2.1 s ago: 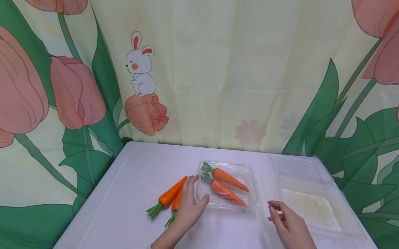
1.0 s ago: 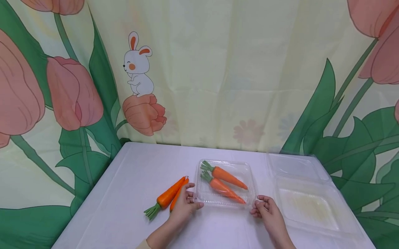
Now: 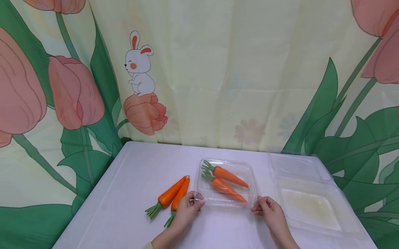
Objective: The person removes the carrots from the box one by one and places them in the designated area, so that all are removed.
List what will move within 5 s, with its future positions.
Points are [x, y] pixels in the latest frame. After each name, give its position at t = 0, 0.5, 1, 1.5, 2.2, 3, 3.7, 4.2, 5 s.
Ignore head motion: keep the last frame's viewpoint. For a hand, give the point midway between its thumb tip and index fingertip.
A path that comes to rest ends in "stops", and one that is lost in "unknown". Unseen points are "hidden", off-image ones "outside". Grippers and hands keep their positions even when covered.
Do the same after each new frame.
left hand: [205, 201] [202, 197] [201, 194] [200, 194] [200, 194] [197, 198] [195, 205] [196, 205] [203, 202]
right hand: [260, 201] [262, 197] [262, 190] [265, 174] [267, 152] [259, 148] [255, 163] [251, 172] [250, 180]

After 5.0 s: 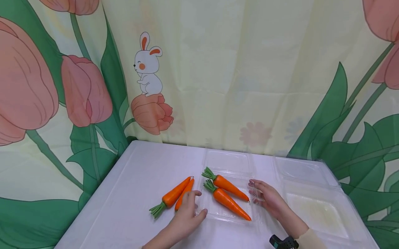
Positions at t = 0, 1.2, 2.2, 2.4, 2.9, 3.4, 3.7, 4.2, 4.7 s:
orange carrot with green top: [228, 186] [233, 190] [226, 183] [223, 182] [217, 177] [203, 174] [193, 175] [180, 174] [172, 178]
left hand: [207, 203] [225, 186] [217, 182] [214, 182] [209, 181] [197, 178] [189, 179] [176, 181] [167, 185]

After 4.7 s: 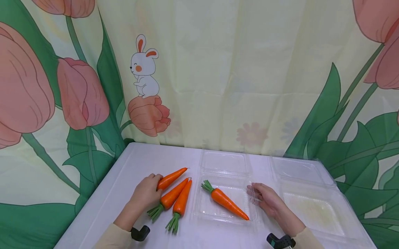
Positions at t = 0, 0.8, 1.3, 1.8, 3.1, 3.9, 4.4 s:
left hand: [165, 186] [162, 190] [163, 187] [169, 184] [218, 193] [228, 204] [228, 203]

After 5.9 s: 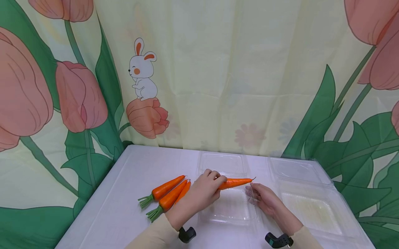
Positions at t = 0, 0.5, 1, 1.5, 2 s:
orange carrot with green top: [228, 183] [209, 173] [189, 172] [173, 172] [162, 175]
left hand: [225, 186] [206, 178] [185, 178] [168, 178] [159, 179]

